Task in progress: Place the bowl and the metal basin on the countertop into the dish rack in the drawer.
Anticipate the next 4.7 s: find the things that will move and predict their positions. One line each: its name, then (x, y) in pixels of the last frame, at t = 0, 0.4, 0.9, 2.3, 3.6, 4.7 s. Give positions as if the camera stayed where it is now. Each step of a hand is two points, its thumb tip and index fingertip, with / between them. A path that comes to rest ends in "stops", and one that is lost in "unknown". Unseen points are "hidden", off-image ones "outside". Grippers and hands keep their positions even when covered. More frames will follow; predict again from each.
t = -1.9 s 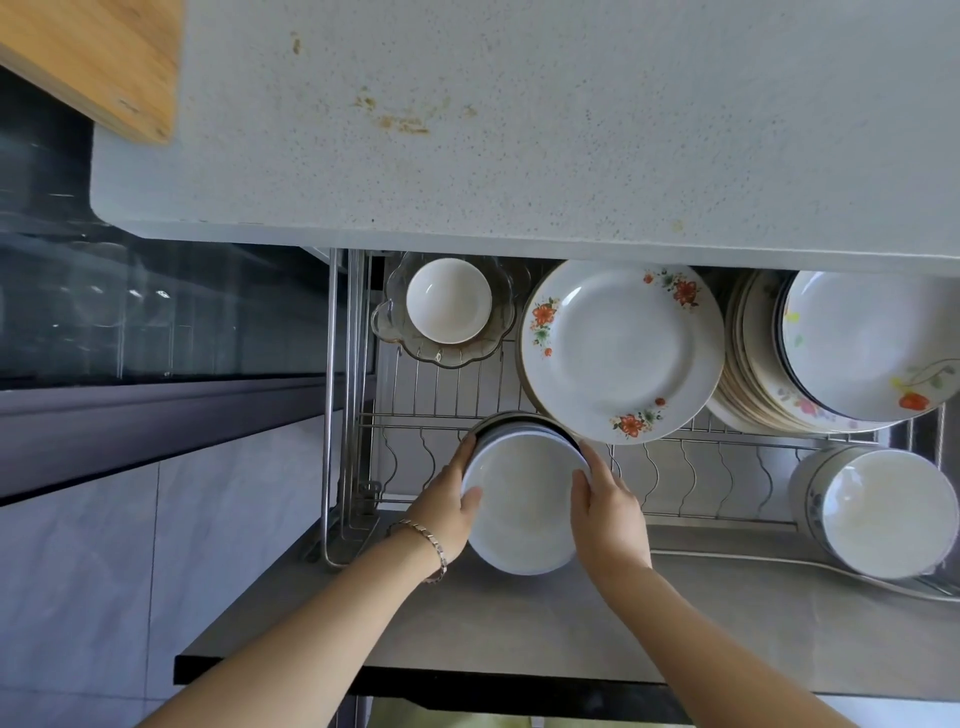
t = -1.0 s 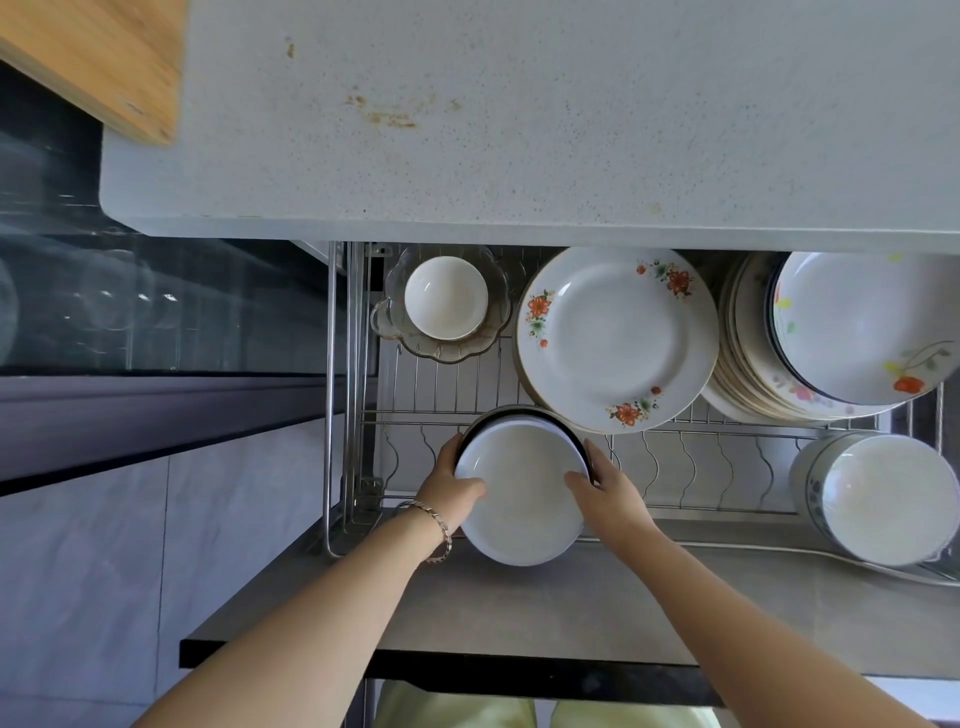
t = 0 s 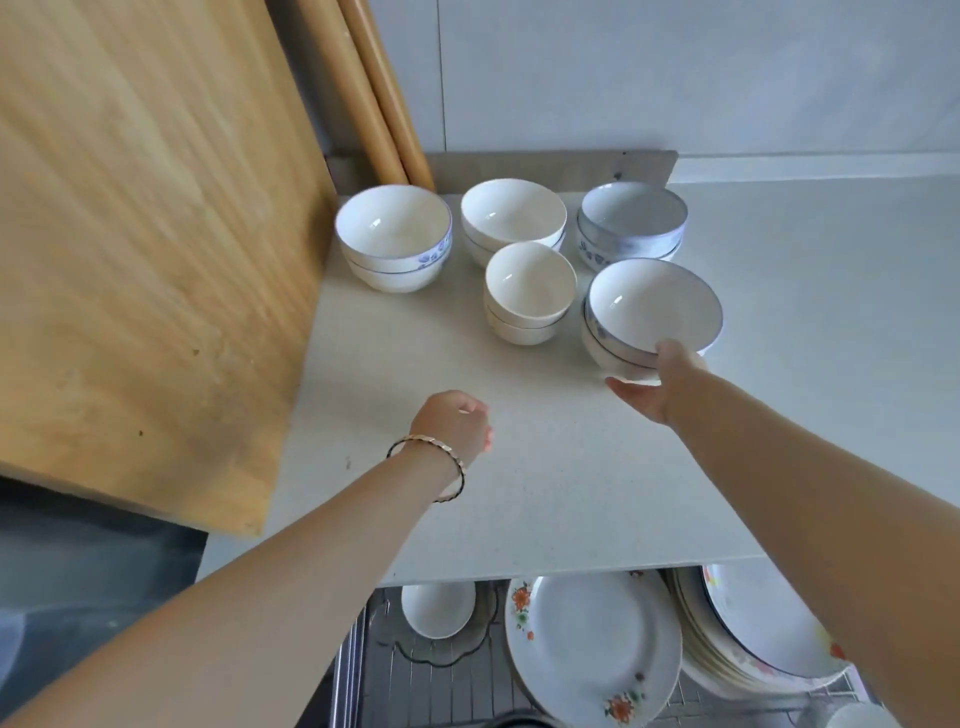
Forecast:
stack of bowls in a metal basin: (522, 721) (522, 721) (522, 721) (522, 721) (522, 721) outside
pair of white bowls with blue rims: (653, 315) (668, 396) outside outside stops
stack of small white bowls: (530, 291) (530, 291) (530, 291) (530, 291) (658, 497) outside
left hand: (466, 416)/(489, 421) (575, 420)/(551, 396) outside/(686, 679) (740, 634)/(757, 636) (607, 498)/(604, 448) outside/(553, 713)
right hand: (648, 347)/(650, 349) (704, 460)/(687, 442) outside/(788, 721) (835, 682)/(794, 660) (701, 514)/(661, 479) outside

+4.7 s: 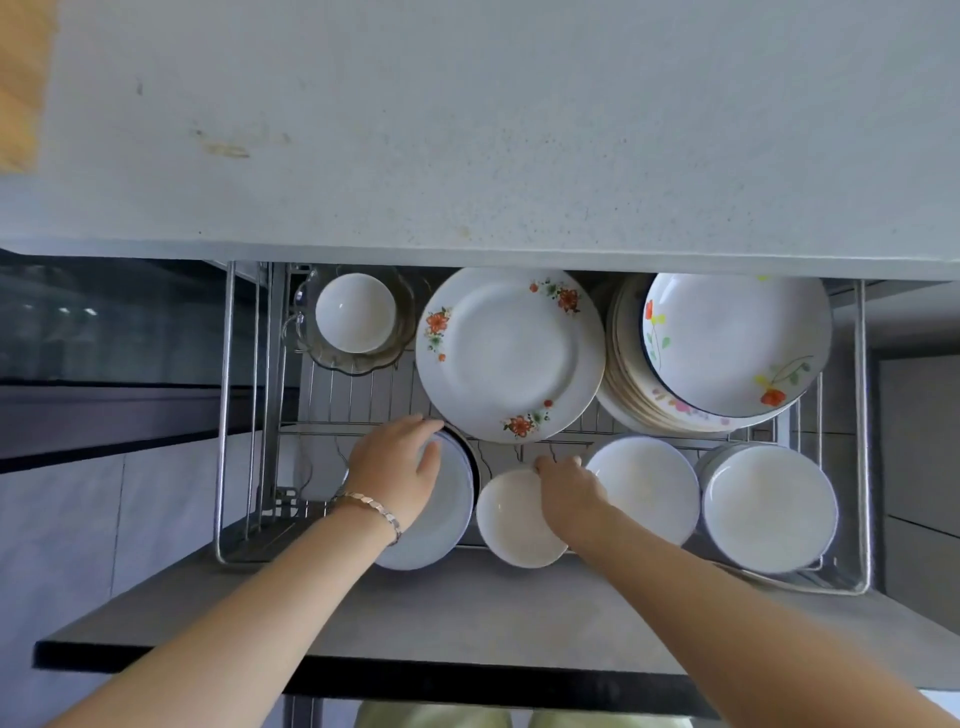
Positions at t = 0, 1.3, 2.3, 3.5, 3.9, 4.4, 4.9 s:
stack of bowls in a metal basin: (425, 506) (414, 499) (412, 498) (410, 497) (409, 484) stops
stack of small white bowls: (522, 518) (509, 508) (523, 504) (520, 503) (529, 490) stops
left hand: (436, 428)/(440, 417) (375, 455)/(370, 420) (378, 466)/(372, 423) (380, 465)/(369, 423) (381, 446)/(354, 396) (376, 38)/(424, 34) outside
right hand: (554, 492)/(539, 459) (476, 467)/(491, 444) (539, 467)/(541, 456) (556, 476)/(548, 462) (577, 457)/(567, 448) (552, 116)/(538, 133) outside

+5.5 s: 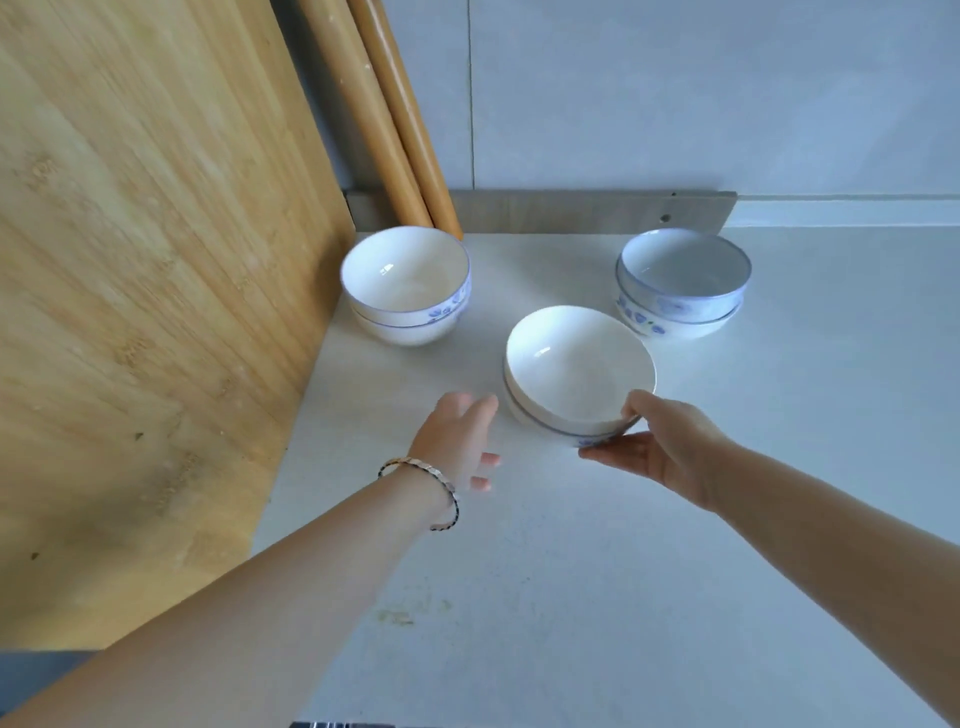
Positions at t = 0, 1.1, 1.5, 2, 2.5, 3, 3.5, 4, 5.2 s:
pair of white bowls, lower one blue-flowered: (579, 374) outside outside outside outside stops
pair of pale blue patterned bowls: (682, 282) (682, 282) (682, 282) (682, 282) (682, 282) (682, 281) (725, 353) outside outside
left hand: (490, 400)/(489, 401) outside outside outside (768, 601)/(777, 615) (552, 423)/(576, 427) (604, 448)/(604, 432) outside outside
right hand: (620, 422)/(608, 415) outside outside outside (946, 642)/(900, 629) (706, 268)/(701, 296) (760, 408)/(748, 393) outside outside

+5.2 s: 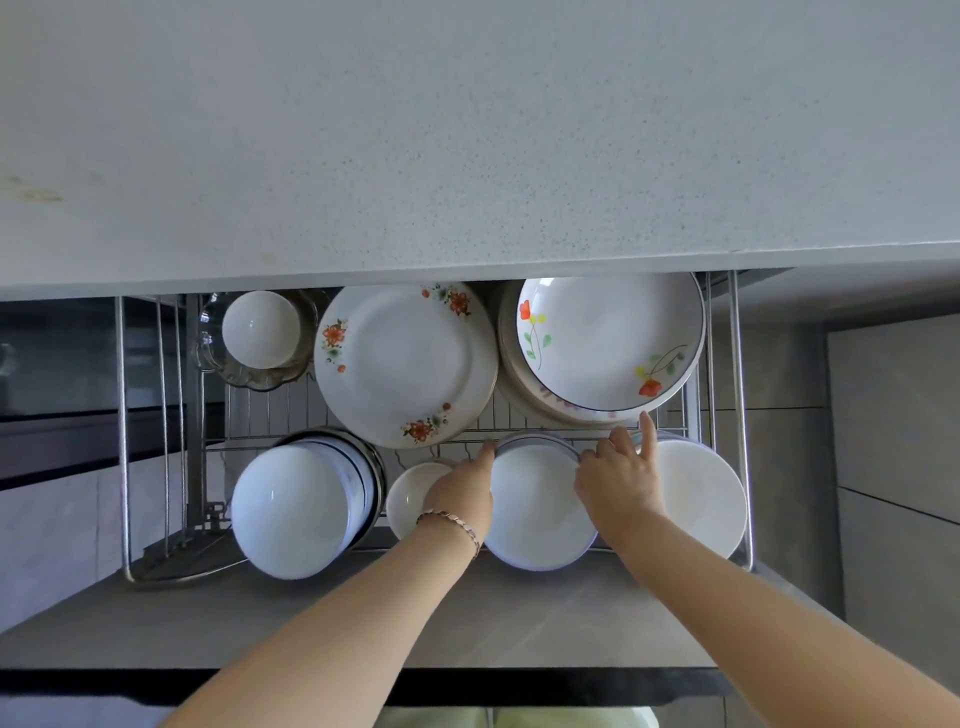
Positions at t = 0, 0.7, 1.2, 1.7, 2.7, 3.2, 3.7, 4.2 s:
pair of pale blue patterned bowls: (538, 503) (536, 503) (519, 564) (519, 564) (519, 564) (519, 564) hidden hidden
pair of white bowls with blue flowers and rims: outside outside outside outside (205, 77) (541, 507) (538, 530) (541, 534)
left hand: (476, 484)/(486, 433) (477, 476)/(492, 451) (375, 364)/(399, 359) outside (93, 75)/(86, 31) (449, 510)/(457, 426) (460, 516)/(467, 472) (469, 525)/(465, 469)
right hand: (596, 495)/(599, 484) (583, 457)/(565, 437) (502, 393)/(497, 376) outside (309, 140)/(272, 109) (629, 533)/(594, 491) (594, 558)/(584, 501) (600, 546)/(597, 506)

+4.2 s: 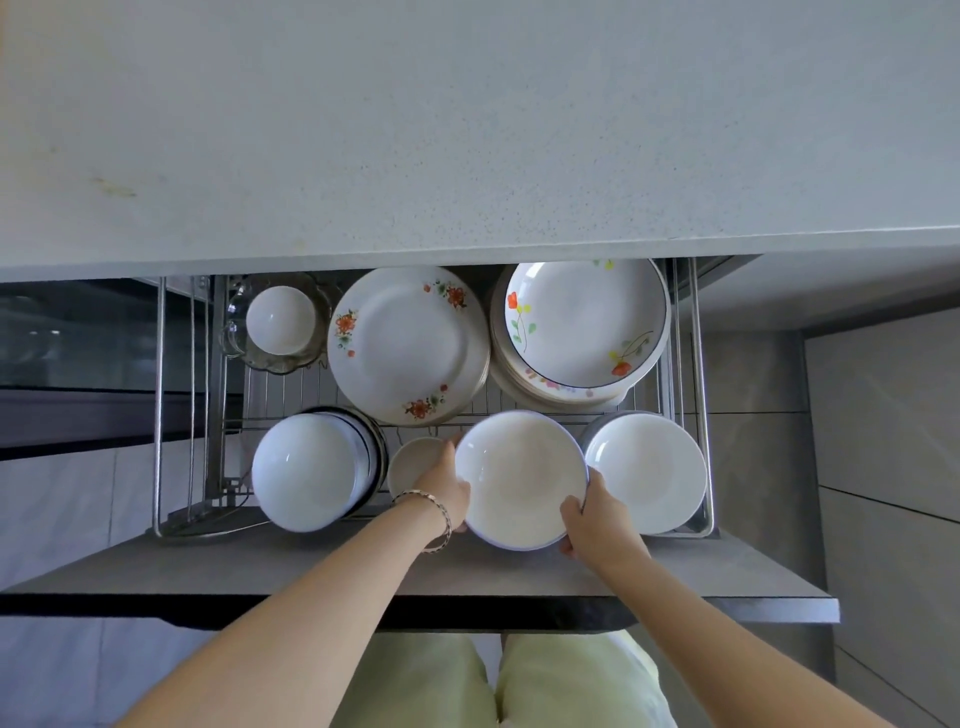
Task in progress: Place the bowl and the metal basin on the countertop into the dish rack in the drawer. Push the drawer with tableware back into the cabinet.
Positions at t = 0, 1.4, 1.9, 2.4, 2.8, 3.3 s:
pair of white bowls with blue flowers and rims: (521, 479) (485, 552) (485, 552) (485, 552) hidden hidden
drawer with wire dish rack: (434, 431) (428, 418) (431, 379) (430, 326) (422, 306) (444, 307)
left hand: (460, 481)/(459, 437) (387, 592)/(408, 594) unknown
right hand: (574, 500)/(575, 469) (569, 601)/(570, 628) (567, 530)/(569, 557) (562, 390)/(563, 413) (553, 305)/(559, 291) (574, 304)/(561, 262)

